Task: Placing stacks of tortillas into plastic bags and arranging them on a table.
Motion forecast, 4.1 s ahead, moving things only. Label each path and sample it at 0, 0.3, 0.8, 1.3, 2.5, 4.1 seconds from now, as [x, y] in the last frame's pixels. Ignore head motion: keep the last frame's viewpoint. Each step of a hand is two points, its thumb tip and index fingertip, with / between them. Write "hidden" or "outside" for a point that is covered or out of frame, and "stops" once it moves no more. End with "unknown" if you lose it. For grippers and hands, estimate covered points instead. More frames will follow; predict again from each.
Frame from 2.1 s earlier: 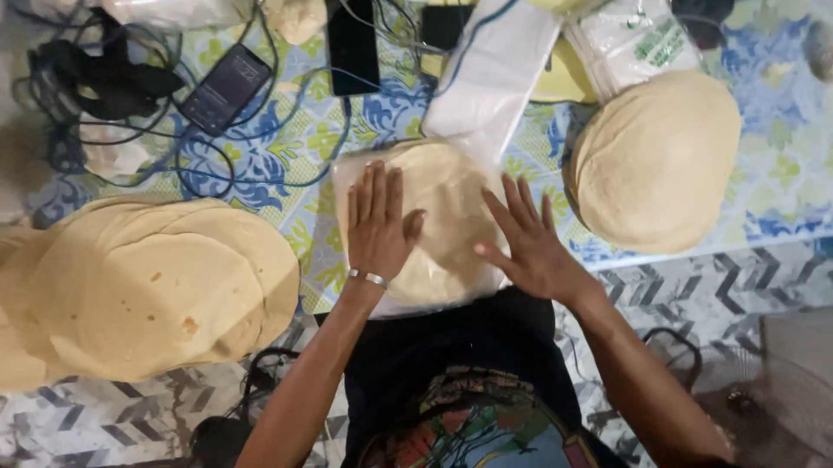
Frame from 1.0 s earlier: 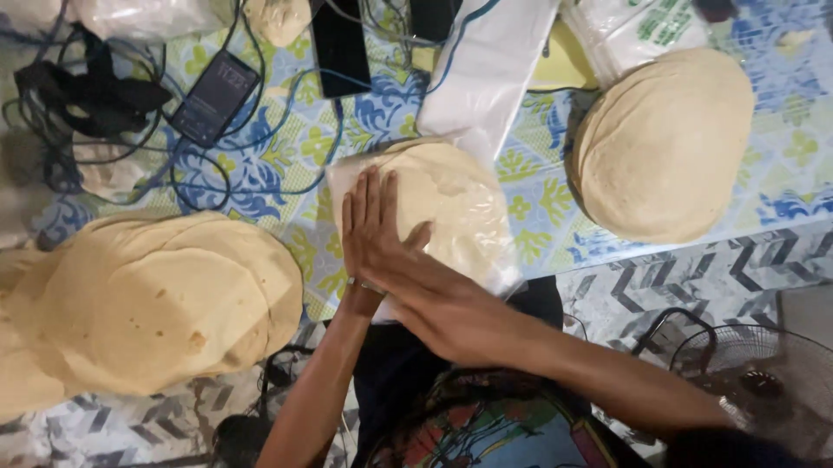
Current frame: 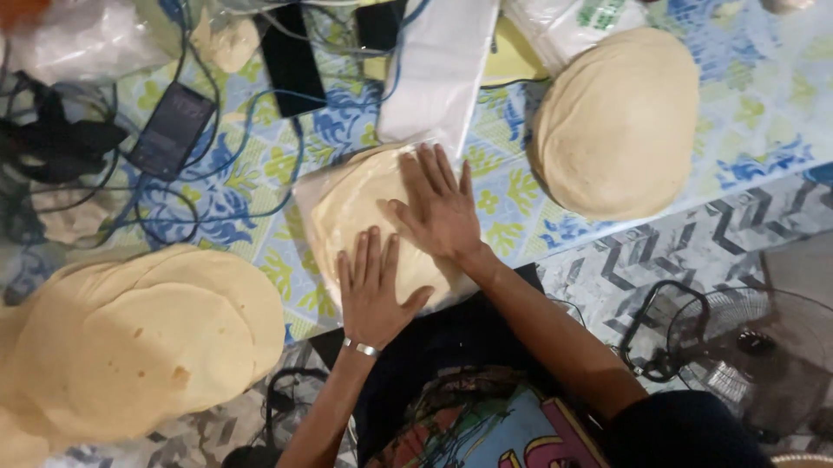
round pale tortilla: [622, 125] [634, 123] [654, 123] hidden [382, 223] [384, 226]
left hand: [428, 284]/[392, 235] [439, 290]/[397, 231] [435, 288]/[399, 240] [435, 290]/[398, 242] [382, 264]/[361, 243] [447, 255]/[444, 206]
right hand: [398, 203]/[415, 154] [519, 171]/[543, 152] [699, 148]/[696, 147] unknown

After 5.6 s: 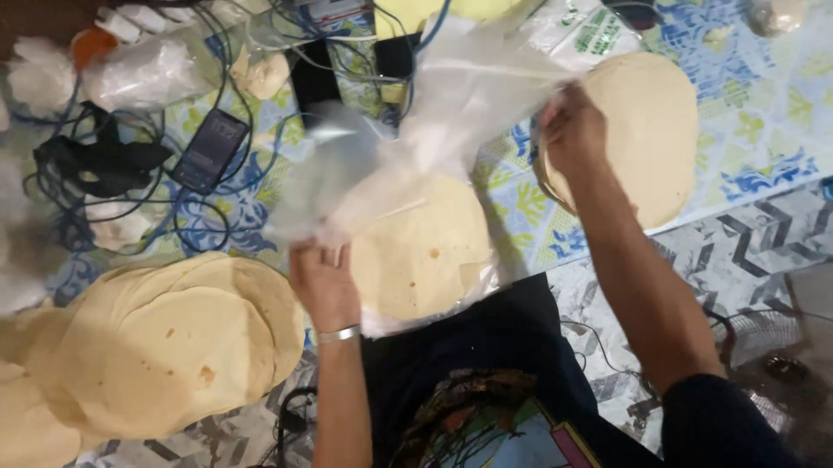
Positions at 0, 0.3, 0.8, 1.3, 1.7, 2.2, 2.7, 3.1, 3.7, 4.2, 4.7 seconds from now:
clear plastic sheet: [349, 182] [328, 280] [429, 277] [402, 242] [375, 233] [397, 222] [406, 230] [400, 233] [408, 250] [407, 245] [402, 246]
clear plastic sheet: [484, 85] [496, 79] [397, 138] stops
left hand: [316, 251]/[311, 242] [276, 299]/[297, 271] [357, 294]/[361, 279] [339, 256]/[324, 238] [334, 248]/[297, 217] [389, 286]/[377, 262] [370, 272]/[360, 251] [332, 250]/[325, 233] [363, 311]/[353, 283] [403, 277]/[389, 249] [470, 275]/[459, 234]
right hand: [568, 82]/[550, 100] [538, 122]/[579, 84] [467, 235]/[464, 236] [450, 194]/[444, 193] [433, 193]/[418, 213] [430, 201]/[424, 208] [438, 204]/[435, 215] [454, 239]/[455, 216] [477, 246]/[487, 263] [481, 247]/[489, 254] [406, 256]/[396, 233]

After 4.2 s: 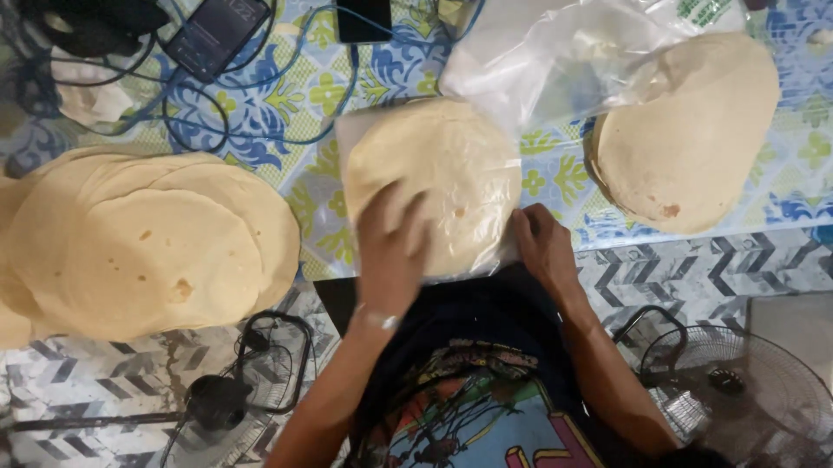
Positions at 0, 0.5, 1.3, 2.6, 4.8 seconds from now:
round pale tortilla with brown spot: [686, 134] [686, 134] [686, 134] [697, 129] outside
left hand: [434, 226]/[428, 192] [497, 238]/[497, 193] [420, 208]/[390, 160] [494, 259]/[495, 231] [448, 199]/[433, 169]
right hand: [518, 212]/[521, 221] [446, 204]/[439, 176] [437, 170]/[449, 116] [610, 167]/[622, 157] outside

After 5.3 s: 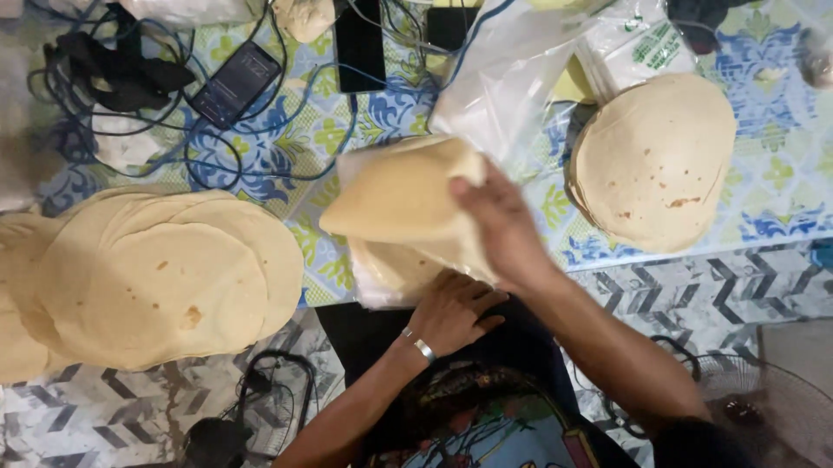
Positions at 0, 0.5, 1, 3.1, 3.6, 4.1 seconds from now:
round pale tortilla with brown spot: [406, 202] [430, 218] [427, 221] [447, 176] stops
left hand: [499, 319]/[499, 295] [374, 265]/[364, 266] [376, 227]/[345, 207] unknown
right hand: [471, 184]/[469, 160] [496, 195]/[489, 197] [503, 211]/[504, 215] [557, 225]/[583, 199] [526, 218]/[546, 196] [481, 224]/[491, 211]

